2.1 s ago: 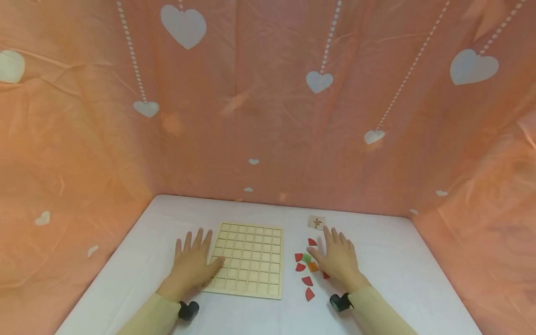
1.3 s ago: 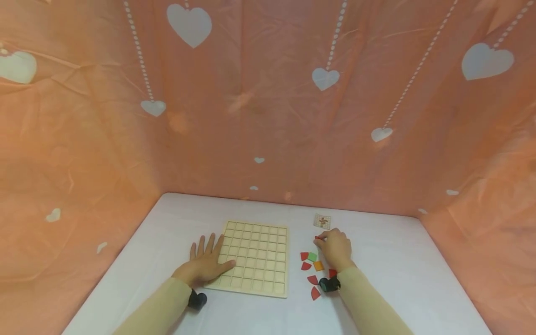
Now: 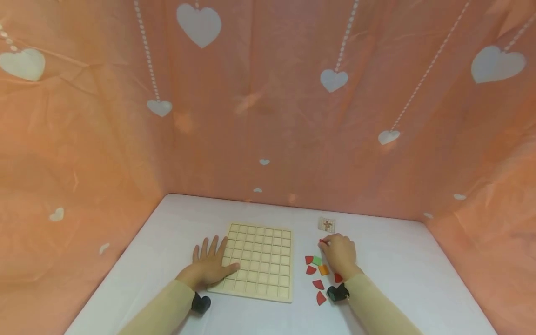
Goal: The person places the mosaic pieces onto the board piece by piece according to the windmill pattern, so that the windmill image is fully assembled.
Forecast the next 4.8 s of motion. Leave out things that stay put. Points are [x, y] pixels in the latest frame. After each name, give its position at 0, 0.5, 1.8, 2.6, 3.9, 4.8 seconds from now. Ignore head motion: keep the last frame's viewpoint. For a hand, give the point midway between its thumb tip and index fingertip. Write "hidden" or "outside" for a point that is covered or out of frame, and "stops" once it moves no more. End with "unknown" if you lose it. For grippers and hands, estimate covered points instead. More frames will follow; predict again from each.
red quarter-circle mosaic piece: [322, 242] [297, 236] [259, 237] stops
right hand: [318, 244] [289, 238] [255, 244] [298, 245] [331, 273] [333, 279]

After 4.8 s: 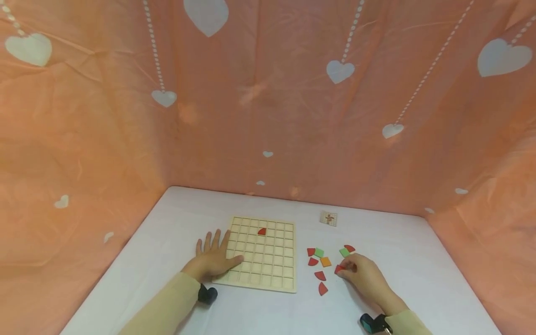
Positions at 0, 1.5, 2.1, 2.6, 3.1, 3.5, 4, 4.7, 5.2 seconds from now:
red quarter-circle mosaic piece: [339, 269] [267, 233] [266, 234] [264, 235] [262, 237] stops
right hand: [335, 272] [263, 236] [258, 237] [256, 237] [254, 234] [254, 235] [283, 232] [344, 242] [348, 249]

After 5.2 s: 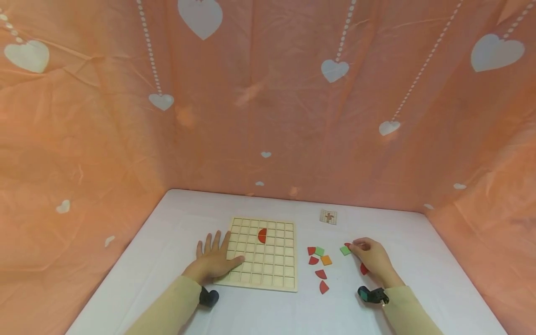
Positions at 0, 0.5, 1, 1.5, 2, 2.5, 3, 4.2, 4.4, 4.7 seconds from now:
red quarter-circle mosaic piece: [348, 245] [349, 245] [350, 246] [353, 245] [326, 232] [283, 238] [272, 240] stops
right hand: [348, 246] [348, 248] [350, 251] [352, 249] [324, 235] [282, 238] [269, 238] [267, 242] [279, 236] [307, 235]

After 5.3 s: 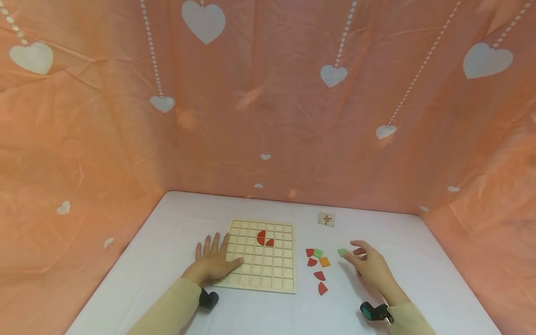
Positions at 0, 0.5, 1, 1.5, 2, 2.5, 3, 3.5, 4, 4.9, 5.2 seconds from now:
red quarter-circle mosaic piece: hidden hidden [360, 268] [360, 268] [361, 269] [360, 270] [362, 270] [346, 255] [287, 241] [281, 241] [281, 241]
right hand: [343, 249] [354, 261] [356, 270] [354, 270] [356, 272] [354, 272] [354, 270] [339, 255] [283, 239] [277, 241] [276, 242]

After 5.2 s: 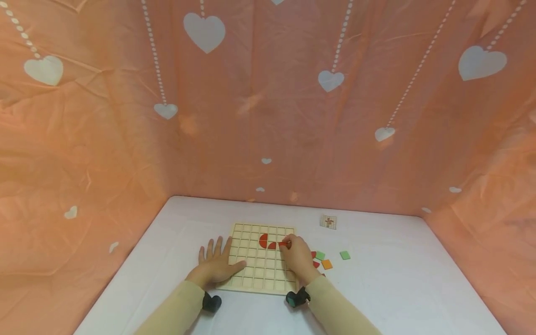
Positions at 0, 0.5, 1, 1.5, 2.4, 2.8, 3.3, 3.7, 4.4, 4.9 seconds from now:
red quarter-circle mosaic piece: [313, 254] [313, 254] [313, 254] [313, 254] [312, 253] [311, 256] [293, 250] [267, 248] [252, 250] [253, 250]
right hand: [278, 245] [275, 249] [287, 252] [310, 253] [307, 256] [308, 257] [289, 250] [264, 247] [248, 249] [248, 250]

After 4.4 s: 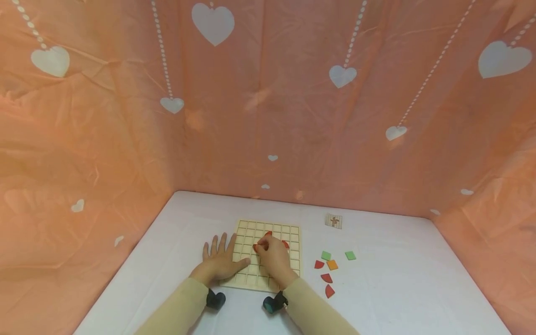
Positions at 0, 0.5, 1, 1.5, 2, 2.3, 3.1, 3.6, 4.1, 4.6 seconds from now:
red quarter-circle mosaic piece: [319, 264] [319, 264] [319, 264] [319, 264] [319, 264] [319, 264] [319, 264] [319, 263] [308, 255] [278, 253]
right hand: [252, 247] [253, 248] [252, 248] [275, 240] [312, 256] [314, 261] [314, 265] [313, 265] [304, 255] [275, 249]

